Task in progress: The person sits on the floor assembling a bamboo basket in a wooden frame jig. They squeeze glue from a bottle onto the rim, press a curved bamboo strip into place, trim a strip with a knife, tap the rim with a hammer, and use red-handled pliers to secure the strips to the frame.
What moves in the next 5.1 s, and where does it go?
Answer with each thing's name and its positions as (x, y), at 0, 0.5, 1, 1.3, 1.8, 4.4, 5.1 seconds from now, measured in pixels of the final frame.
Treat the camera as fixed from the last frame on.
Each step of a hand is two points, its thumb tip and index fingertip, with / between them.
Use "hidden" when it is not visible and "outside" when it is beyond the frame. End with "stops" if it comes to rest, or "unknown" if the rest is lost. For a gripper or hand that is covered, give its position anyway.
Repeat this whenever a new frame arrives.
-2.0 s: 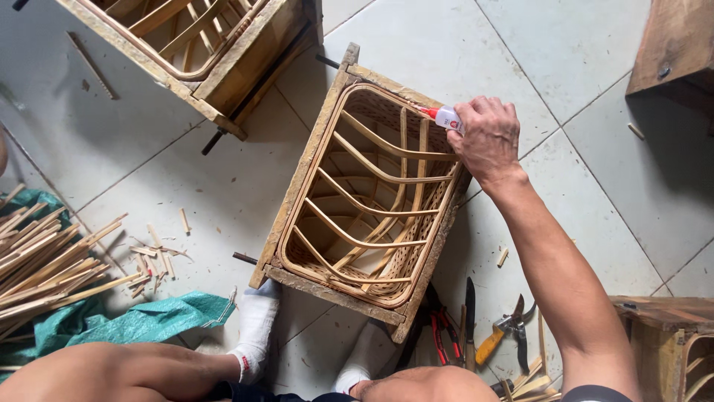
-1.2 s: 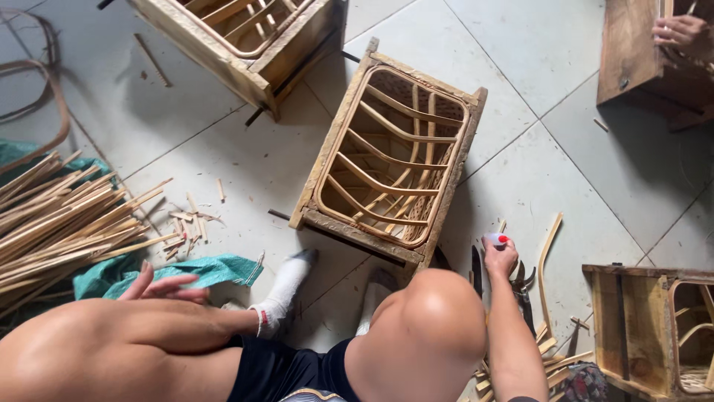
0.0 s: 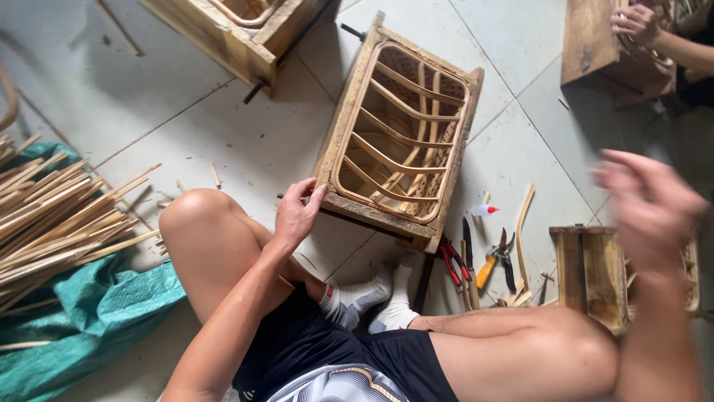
dark-bladed knife with wooden handle: (469, 255) (469, 255) (469, 255) (469, 255) (469, 255) (469, 255) (480, 242)
bent bamboo hoop: (7, 100) hidden hidden hidden hidden hidden (295, 97)
left hand: (325, 183)/(318, 172) (341, 165)/(327, 146) (350, 176)/(342, 162) (391, 206)/(390, 184) (404, 205)/(413, 186) (303, 210)/(305, 190) (404, 218)/(407, 205)
right hand: (613, 174)/(611, 164) (537, 215)/(534, 203) (544, 223)/(542, 212) (551, 215)/(548, 204) (552, 200)/(547, 182) (521, 280)/(522, 276) (488, 234)/(490, 239)

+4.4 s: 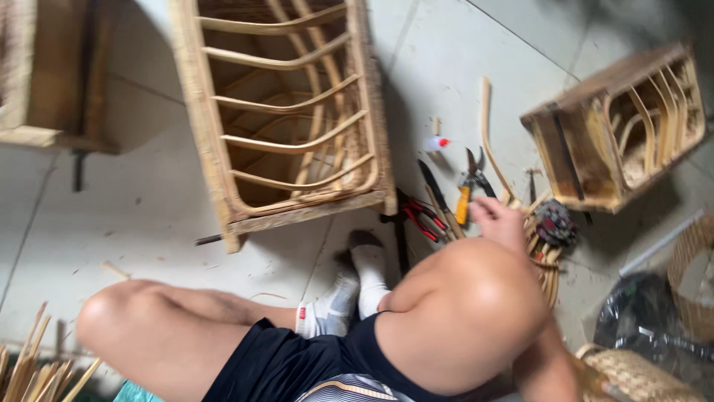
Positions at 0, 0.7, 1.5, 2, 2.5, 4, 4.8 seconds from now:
dark-bladed knife with wooden handle: (437, 197) (428, 159) (368, 366) outside outside (395, 174) (395, 174)
bent bamboo hoop: hidden (173, 68) (47, 288) (109, 302) (105, 347) (168, 156) (77, 148)
thin bamboo sliver: hidden hidden hidden hidden hidden (310, 239) (345, 177)
left hand: (89, 312)/(71, 284) (265, 227)/(258, 209) (208, 375)/(200, 349) outside/(240, 401) outside (254, 314)/(262, 277) (180, 252)/(177, 232)
right hand: (474, 204)/(476, 196) (422, 157)/(429, 159) (357, 356)/(349, 350) outside/(279, 381) outside (464, 185)/(461, 182) (354, 176)/(351, 169)

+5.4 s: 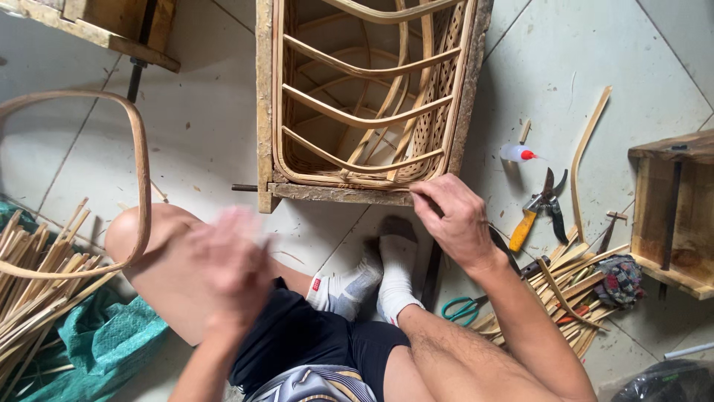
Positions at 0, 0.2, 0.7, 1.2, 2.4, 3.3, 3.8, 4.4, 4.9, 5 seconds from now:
glue bottle with red cap: (515, 153) (515, 153) (515, 153) (515, 153) (515, 153) (515, 153) (515, 153) (507, 162) (457, 220) (460, 219)
thin bamboo sliver: (404, 191) (397, 184) (392, 190) (389, 191) (391, 197) (377, 198) (370, 193) (367, 195) (378, 199) (379, 200)
left hand: (271, 239)/(253, 225) (378, 246)/(377, 218) (383, 239)/(387, 207) (379, 237)/(389, 204) (376, 236)/(395, 196) (362, 234)/(374, 198) (354, 236)/(369, 199) (378, 233)/(385, 199) (370, 241)/(392, 202) (372, 241)/(395, 201)
right hand: (415, 196)/(415, 186) (410, 190)/(412, 183) (405, 198)/(406, 191) (404, 198)/(404, 189) (410, 197)/(410, 189) (394, 197)/(395, 198) (398, 194)/(400, 193) (491, 147)/(510, 141) (459, 236)/(464, 204) (461, 235)/(465, 202)

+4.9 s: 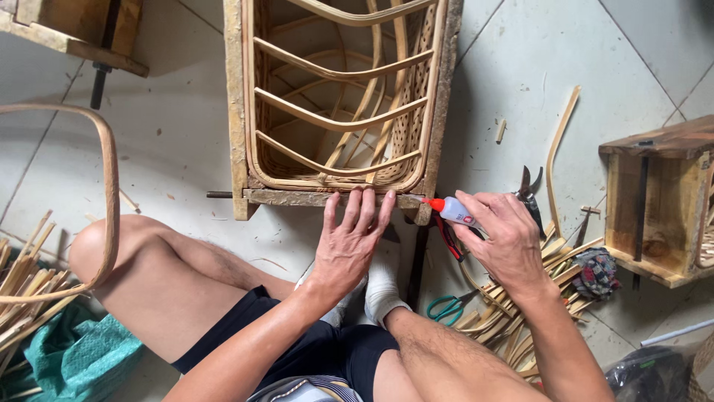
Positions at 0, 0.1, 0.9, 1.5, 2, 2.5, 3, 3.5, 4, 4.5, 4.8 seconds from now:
glue bottle with red cap: (453, 209) (455, 208) (452, 201) (435, 202) (424, 201) (451, 198) (443, 199) (498, 170) (466, 156) stops
left hand: (366, 234)/(389, 192) (369, 234)/(391, 191) (373, 236)/(394, 196) (385, 226)/(400, 196) (389, 224)/(403, 194) (389, 226)/(403, 197) (389, 229)/(400, 200) (390, 235)/(392, 201) (363, 236)/(377, 197) (364, 236)/(377, 197) (357, 237)/(372, 199)
right hand: (457, 224)/(461, 191) (459, 223)/(462, 189) (464, 215)/(461, 188) (448, 216)/(445, 187) (436, 216)/(434, 185) (455, 209)/(455, 181) (455, 208)/(452, 182) (482, 181)/(494, 164) (474, 163)/(494, 148) (406, 197)/(407, 192) (408, 198)/(406, 195)

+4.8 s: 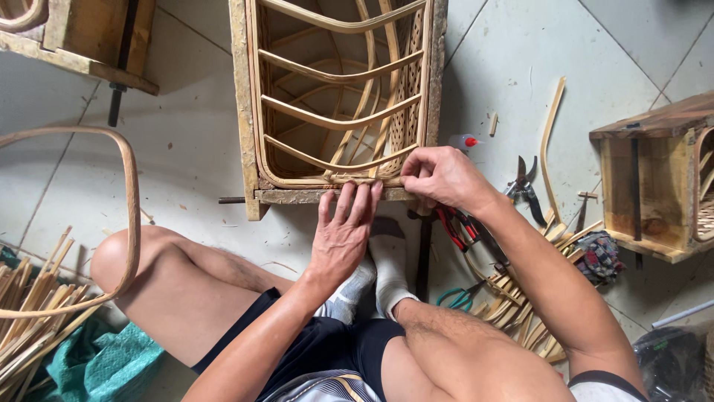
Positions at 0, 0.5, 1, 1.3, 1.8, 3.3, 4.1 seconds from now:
dark-bladed knife with wooden handle: hidden hidden hidden hidden hidden (553, 211) (453, 285)
bent bamboo hoop: (56, 220) (56, 220) (56, 220) (56, 220) (56, 220) (59, 205) (316, 89)
thin bamboo sliver: (382, 181) (374, 182) (372, 180) (363, 180) hidden hidden hidden
left hand: (362, 222)/(374, 183) (356, 217)/(374, 180) (345, 211)/(357, 176) (348, 232)/(348, 213) (223, 240)/(234, 266) (161, 241)/(158, 236) (265, 253)/(290, 223)
right hand: (408, 180)/(407, 178) (394, 180)/(395, 184) (392, 179)/(393, 184) (388, 182)/(392, 182) (495, 216)/(494, 210) (548, 198)/(541, 199) (414, 232)/(391, 207)

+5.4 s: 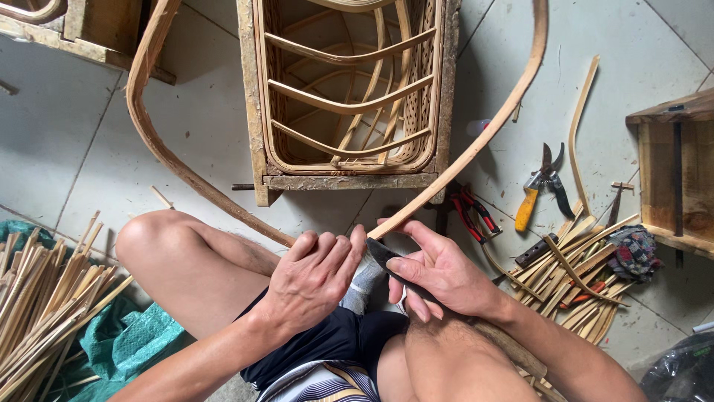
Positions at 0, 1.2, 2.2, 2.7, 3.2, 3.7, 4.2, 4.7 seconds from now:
dark-bladed knife with wooden handle: (430, 293) (448, 283) (485, 270) (485, 236) (499, 236) (435, 269) (426, 277) (425, 277)
bent bamboo hoop: (335, 89) (332, 101) outside (284, 134) (322, 109) (304, 92) (268, 106) (242, 112)
left hand: (342, 263)/(356, 223) (313, 268)/(324, 241) (137, 248)/(117, 239) (416, 215)/(414, 191) (331, 248)/(324, 230) (356, 243)/(358, 208) (327, 274)/(340, 227) (302, 287)/(320, 244)
right hand: (397, 261)/(379, 227) (414, 237)/(401, 210) (470, 224)/(438, 216) (469, 178)/(437, 164) (478, 179)/(454, 163) (406, 240)/(390, 200) (403, 254)/(379, 231) (405, 253)/(386, 252)

